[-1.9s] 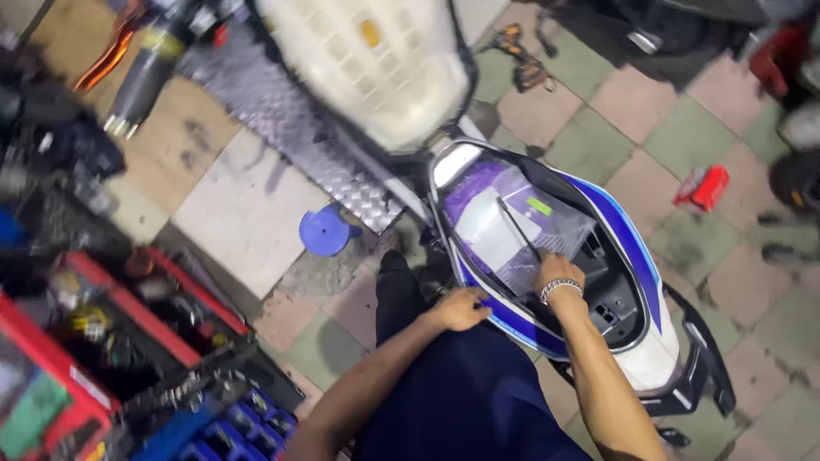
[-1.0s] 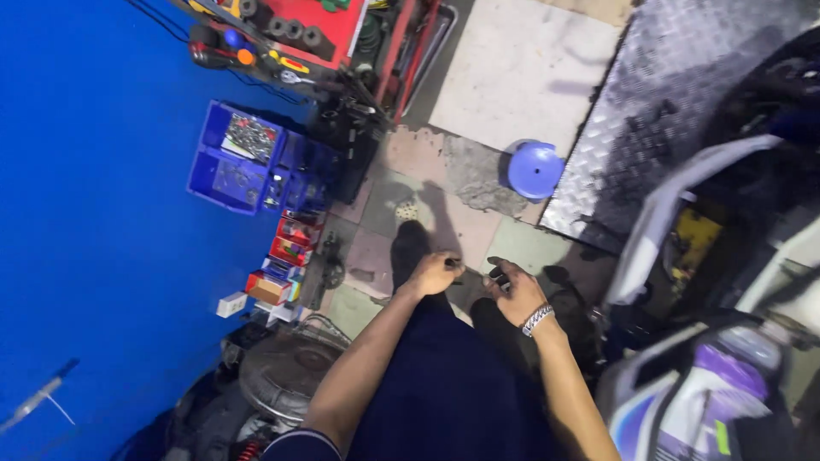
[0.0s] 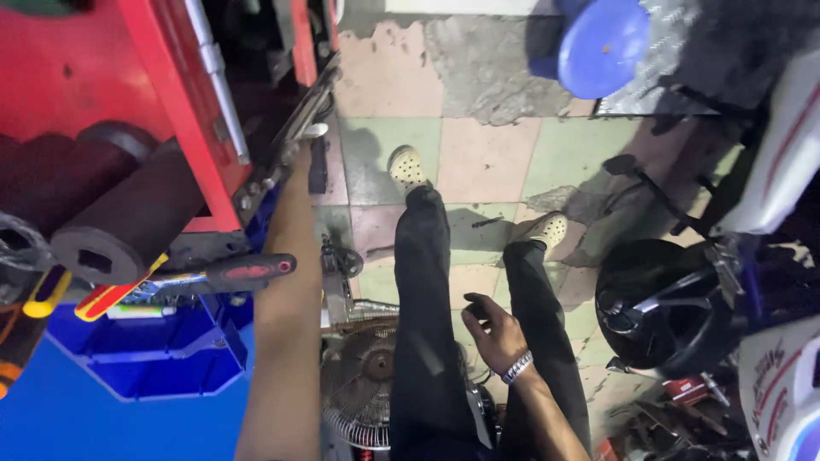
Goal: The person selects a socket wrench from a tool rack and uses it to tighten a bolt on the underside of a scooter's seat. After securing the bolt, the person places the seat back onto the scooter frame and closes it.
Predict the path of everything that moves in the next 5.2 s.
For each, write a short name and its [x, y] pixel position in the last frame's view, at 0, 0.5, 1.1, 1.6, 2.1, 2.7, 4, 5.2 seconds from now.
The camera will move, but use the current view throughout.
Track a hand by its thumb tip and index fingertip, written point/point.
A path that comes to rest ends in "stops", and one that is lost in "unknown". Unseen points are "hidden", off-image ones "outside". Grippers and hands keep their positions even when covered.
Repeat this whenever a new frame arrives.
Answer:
left hand: [311, 156]/[298, 152] [422, 353]/[408, 350] outside outside outside outside [408, 446]/[423, 425] outside/[783, 379]
right hand: [463, 312]/[463, 297] [474, 377]/[477, 317] outside outside outside outside outside/[547, 446] outside

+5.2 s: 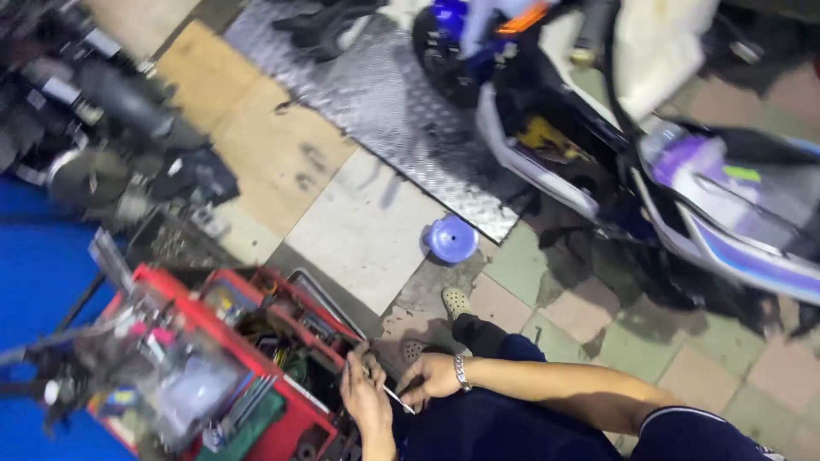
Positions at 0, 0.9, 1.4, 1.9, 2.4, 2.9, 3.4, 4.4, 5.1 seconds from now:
long silver hex key: [395, 397] [660, 324] outside outside outside outside outside outside outside
left hand: [351, 355]/[367, 346] [687, 325]/[674, 323] outside outside outside outside outside outside outside
right hand: [404, 402]/[396, 398] [634, 355]/[629, 347] outside outside outside outside outside outside outside

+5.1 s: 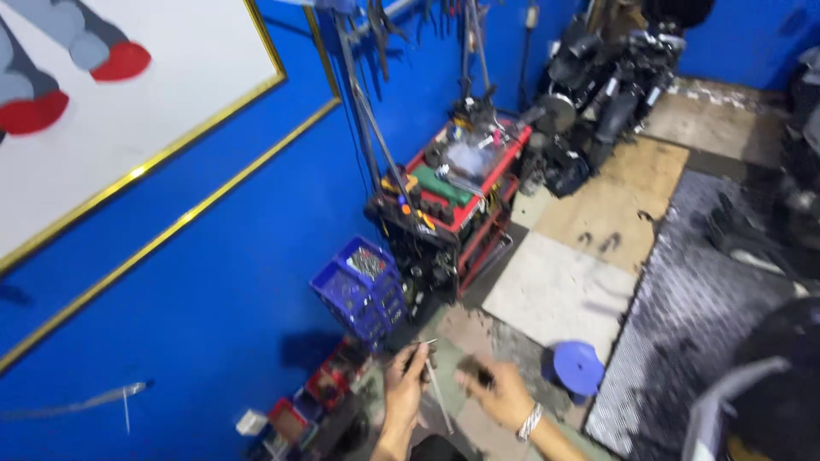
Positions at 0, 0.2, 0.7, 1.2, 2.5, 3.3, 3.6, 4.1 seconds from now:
long silver hex key: [437, 388] [410, 318] [384, 230] [383, 220] outside outside outside outside
silver combination wrench: hidden hidden outside outside [634, 427] outside outside outside
left hand: [426, 348]/[435, 351] [397, 281]/[406, 282] [379, 211]/[387, 213] [379, 203]/[387, 207] [712, 415]/[694, 419] outside outside outside
right hand: [454, 373]/[460, 373] [429, 164]/[426, 159] unknown

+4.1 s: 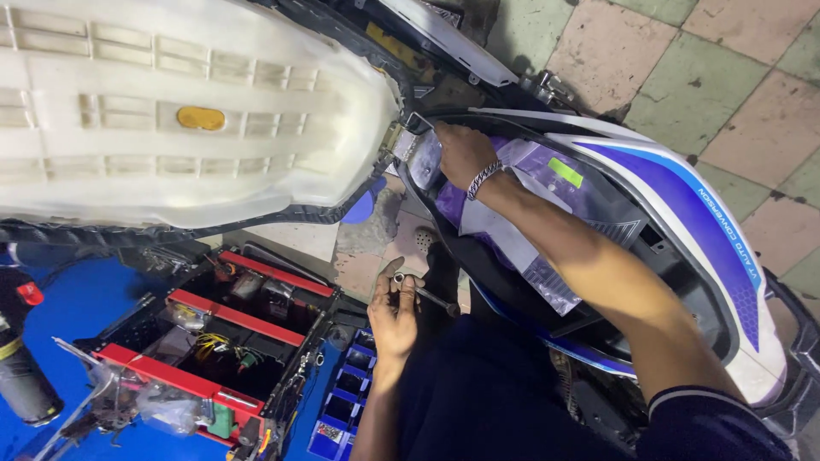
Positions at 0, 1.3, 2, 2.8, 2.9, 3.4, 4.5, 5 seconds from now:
silver combination wrench: [427, 293] [353, 187] [376, 181] [397, 163] [398, 166] [395, 167] [377, 182] [382, 177]
left hand: [406, 277]/[401, 262] [353, 185]/[347, 198] [369, 185]/[356, 204] [398, 178]/[390, 161] [395, 176]/[386, 160] [392, 168]/[387, 159] [347, 194]/[370, 201] [364, 181]/[372, 191]
right hand: [445, 148]/[438, 137] [437, 137]/[442, 141] [438, 132]/[448, 140] stops

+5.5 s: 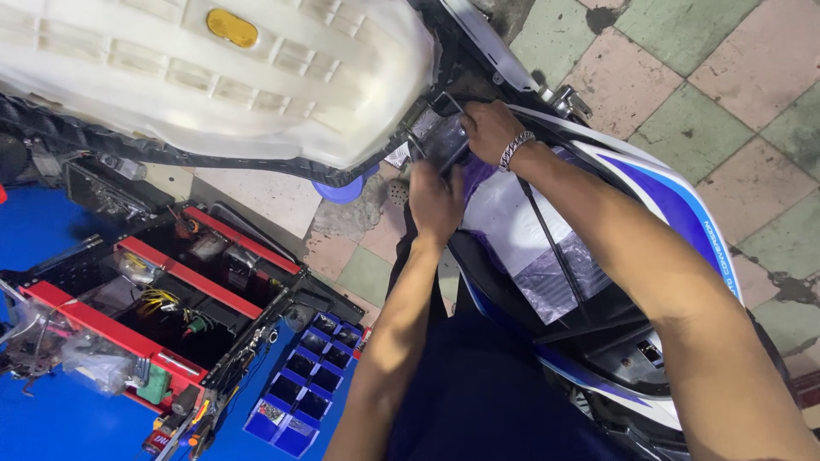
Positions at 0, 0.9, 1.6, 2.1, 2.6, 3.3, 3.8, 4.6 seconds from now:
silver combination wrench: [419, 151] [390, 150] [410, 148] [406, 159] [408, 155] [392, 157] [419, 149] [396, 153]
left hand: [455, 166]/[443, 164] [397, 141]/[386, 146] [417, 151]/[417, 148] [415, 168]/[412, 166] [408, 164]/[413, 145] [397, 157]/[399, 151] [429, 172]/[432, 161] [404, 147]/[404, 146]

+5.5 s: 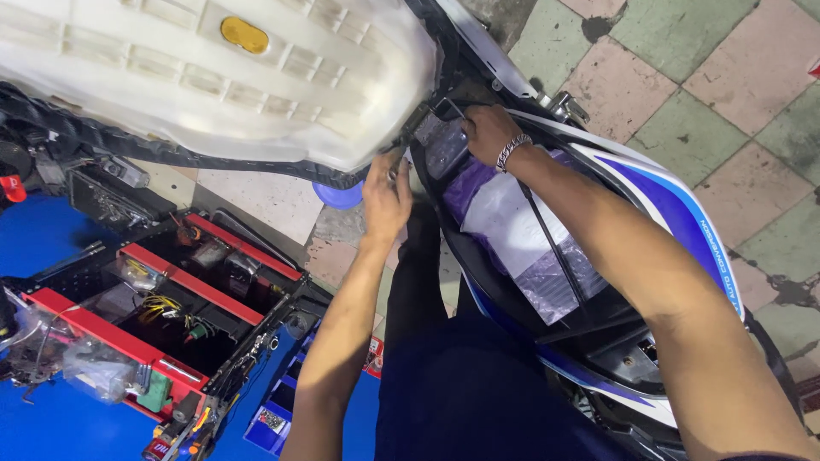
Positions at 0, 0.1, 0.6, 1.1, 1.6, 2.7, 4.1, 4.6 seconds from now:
silver combination wrench: [400, 160] [400, 156] [420, 153] [399, 159] [401, 155] [417, 150] [400, 153] [423, 154]
left hand: [405, 160]/[407, 157] [406, 151]/[407, 149] [438, 183]/[441, 176] [407, 156]/[408, 148] [410, 152]/[412, 143] [419, 168]/[423, 154] [407, 146]/[409, 141] [442, 183]/[443, 169]

